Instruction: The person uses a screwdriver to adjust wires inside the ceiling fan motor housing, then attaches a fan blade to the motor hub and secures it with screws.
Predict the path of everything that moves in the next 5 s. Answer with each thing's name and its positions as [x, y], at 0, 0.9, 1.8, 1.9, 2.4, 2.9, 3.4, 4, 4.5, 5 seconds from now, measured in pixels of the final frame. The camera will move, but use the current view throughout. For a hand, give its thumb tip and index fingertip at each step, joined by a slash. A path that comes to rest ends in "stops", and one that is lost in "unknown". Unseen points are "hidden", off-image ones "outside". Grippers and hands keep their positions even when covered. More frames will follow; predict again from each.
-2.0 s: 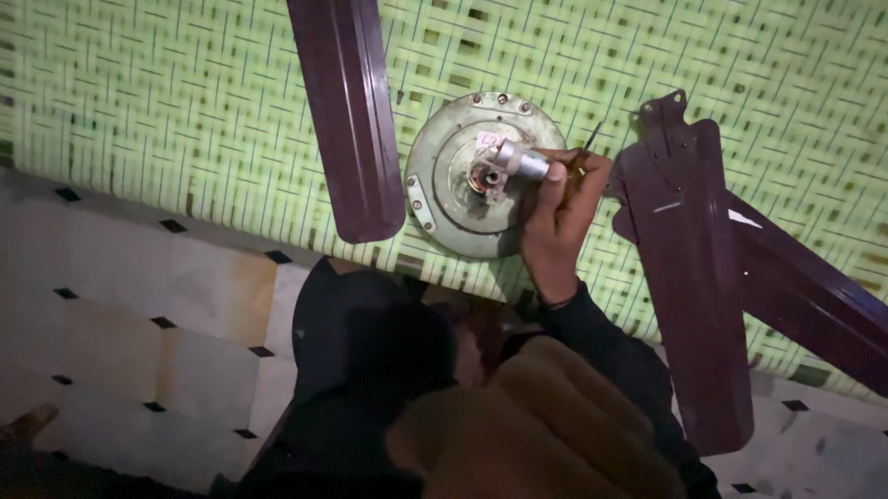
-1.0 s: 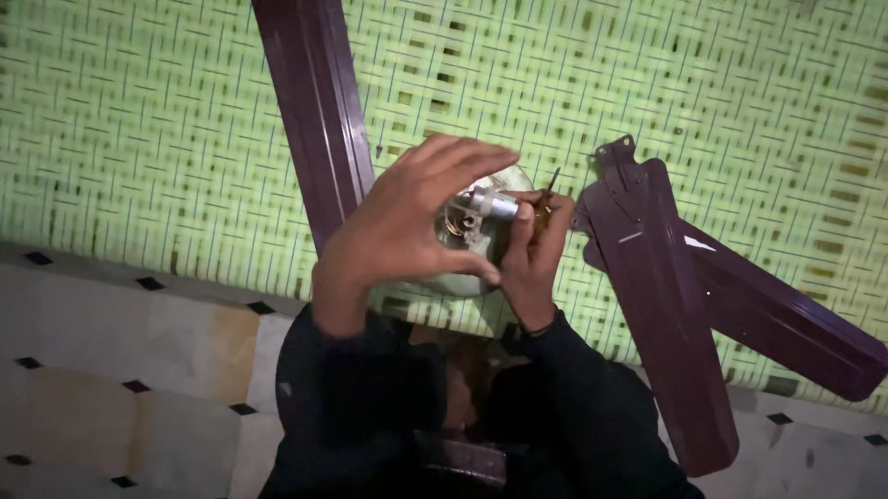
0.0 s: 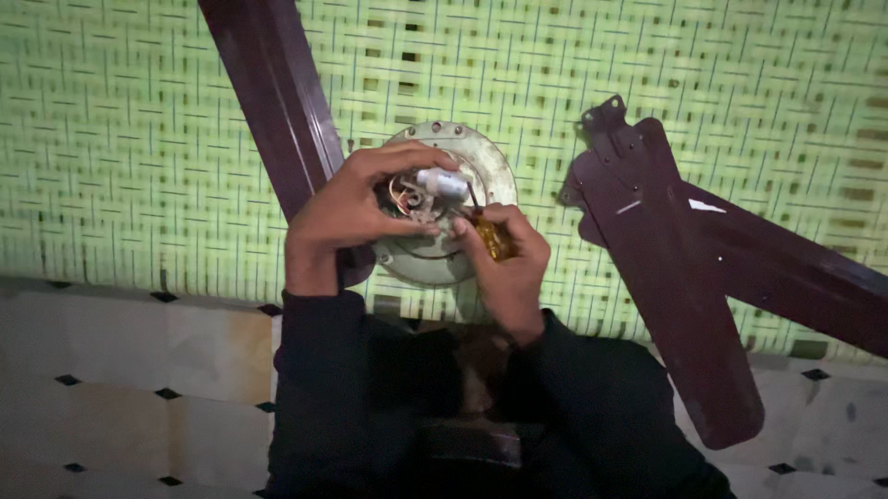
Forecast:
yellow-handled screwdriver: [487, 230] [490, 211] [486, 211] [486, 211] [491, 212] [492, 215] [488, 215] [489, 214] [484, 214] [471, 210]
silver cylindrical capacitor: [443, 183] [461, 190] [455, 191] [455, 190] [461, 191] [462, 192] [456, 191] [453, 193] [448, 190] [437, 188]
left hand: [439, 241]/[456, 168] [455, 247]/[477, 176] [444, 261]/[472, 171] [444, 262]/[472, 171] [449, 260]/[476, 172] [450, 262]/[477, 175] [441, 260]/[468, 171] [434, 263]/[464, 175] [429, 257]/[463, 169] [405, 249]/[450, 162]
right hand: [456, 225]/[467, 218] [463, 212]/[454, 207] [457, 211]/[453, 226] [457, 211]/[453, 225] [463, 211]/[459, 231] [463, 210]/[455, 230] [458, 213]/[450, 227] [458, 224]/[449, 221] [451, 225]/[440, 218] [458, 218]/[430, 220]

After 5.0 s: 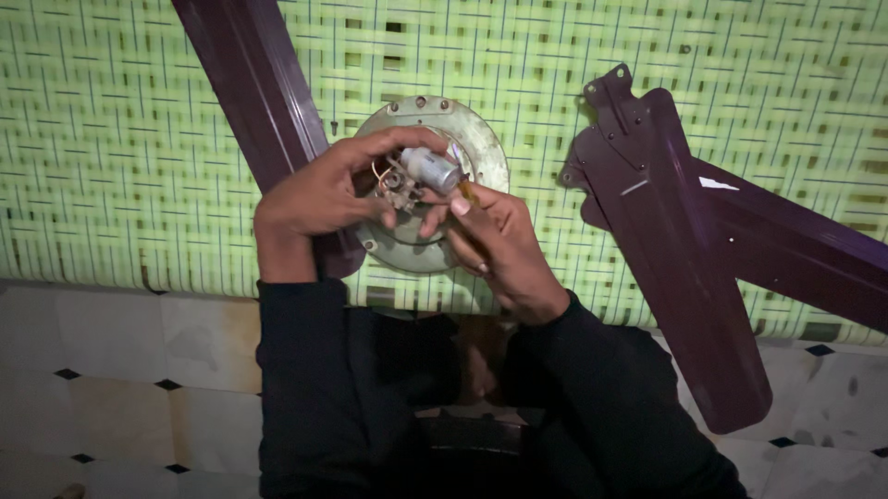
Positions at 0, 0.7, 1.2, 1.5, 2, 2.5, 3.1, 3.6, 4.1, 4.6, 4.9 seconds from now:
yellow-handled screwdriver: [466, 191] [484, 189] [480, 197] [477, 193] [483, 192] [486, 192] [486, 189] [482, 187] [490, 192] [485, 188] [484, 189]
silver cylindrical capacitor: [430, 169] [445, 165] [443, 170] [443, 169] [443, 167] [448, 167] stops
left hand: [398, 234]/[444, 141] [432, 241]/[454, 154] [430, 241]/[455, 156] [428, 241]/[455, 154] [430, 240]/[452, 151] [438, 241]/[458, 155] [440, 238]/[461, 153] stops
right hand: [453, 200]/[424, 202] [448, 195]/[445, 199] [446, 197]/[442, 219] [448, 191]/[445, 222] [450, 196]/[446, 198] [454, 194]/[448, 207] [455, 197]/[446, 198] [451, 186]/[440, 187] [459, 195]/[452, 192] [456, 184]/[442, 181] [456, 193]/[444, 187]

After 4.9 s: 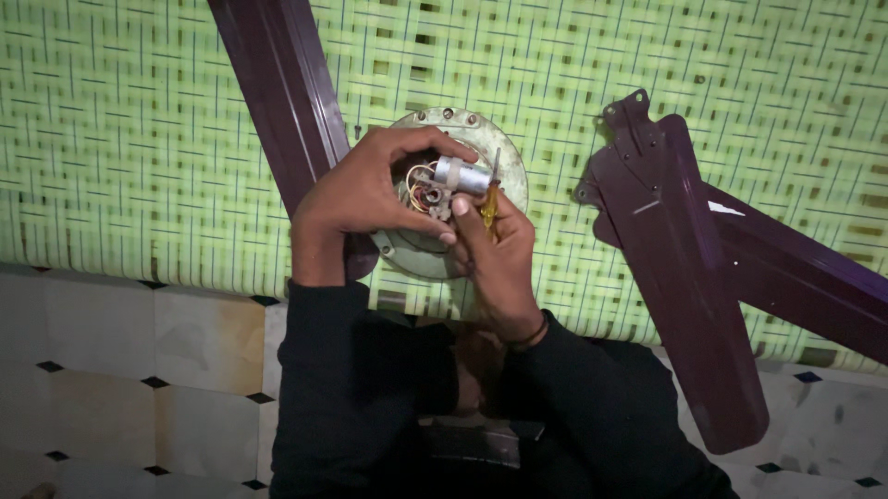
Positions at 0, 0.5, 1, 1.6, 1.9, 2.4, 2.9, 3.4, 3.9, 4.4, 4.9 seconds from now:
yellow-handled screwdriver: [490, 201] [499, 200] [507, 200] [505, 204] [499, 212] [488, 213] [490, 213] [489, 212] [495, 215] [503, 216] [503, 214]
left hand: [448, 243]/[473, 163] [523, 295]/[522, 280] outside [488, 280]/[513, 175] [449, 250]/[480, 151] [444, 233]/[469, 166] [445, 233]/[464, 166] [444, 227]/[464, 168] [447, 230]/[471, 164] [456, 233]/[475, 167] [459, 230]/[481, 167]
right hand: [463, 204]/[450, 197] [469, 198]/[464, 193] [478, 202]/[470, 201] [474, 202]/[467, 194] [469, 210]/[462, 212] [460, 212]/[450, 207] [462, 210]/[453, 213] [460, 211]/[452, 216] [467, 209]/[460, 213] [474, 210]/[466, 207] [477, 211]/[468, 211]

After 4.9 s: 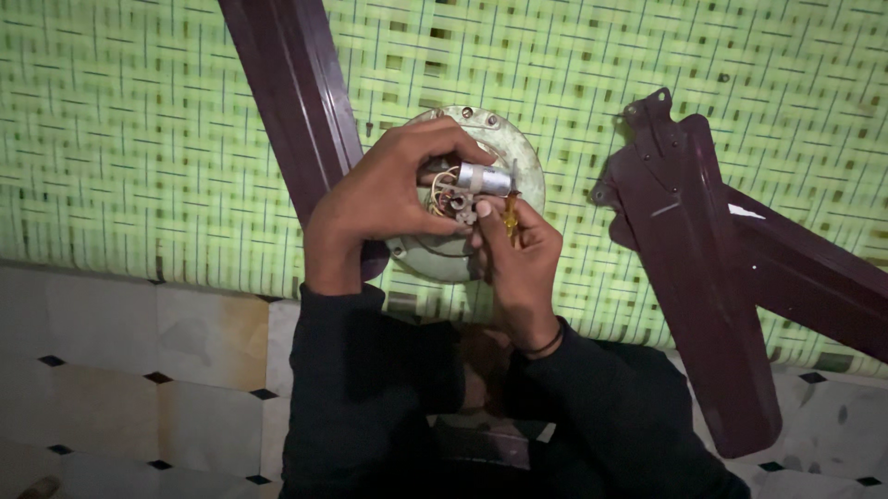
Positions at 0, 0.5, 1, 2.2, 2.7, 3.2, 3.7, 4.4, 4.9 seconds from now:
silver cylindrical capacitor: [484, 179] [481, 182] [484, 181] [492, 182] [500, 187] [495, 184] [492, 188] [486, 183] [487, 182]
left hand: [466, 227]/[489, 164] [464, 231]/[487, 166] [467, 234]/[494, 165] [474, 247]/[499, 163] [480, 252]/[508, 170] [480, 249]/[505, 168] [469, 254]/[501, 168] [471, 252]/[498, 169] [476, 247]/[495, 167]

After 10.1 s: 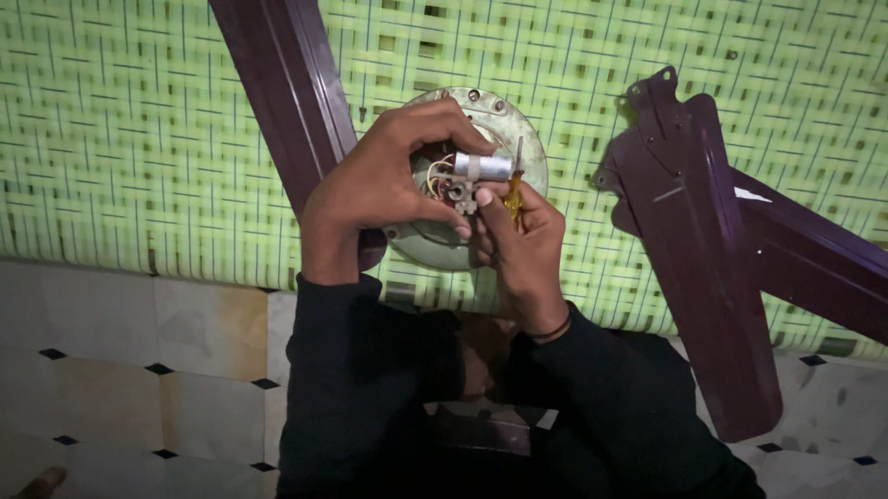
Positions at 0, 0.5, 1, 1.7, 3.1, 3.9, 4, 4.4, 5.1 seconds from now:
yellow-handled screwdriver: [515, 193] [511, 194] [507, 194] [536, 191] [517, 191] stops
left hand: [468, 234]/[487, 156] [465, 228]/[481, 155] [467, 223]/[481, 157] [457, 215]/[473, 155] [460, 217]/[481, 150] stops
right hand: [485, 195]/[474, 195] [484, 193]/[470, 191] [480, 191]/[472, 196] [517, 193]/[525, 179] [526, 217]/[519, 185] [528, 212]/[515, 177] [527, 218]/[512, 180] [523, 213]/[523, 187] [523, 201]/[520, 182]

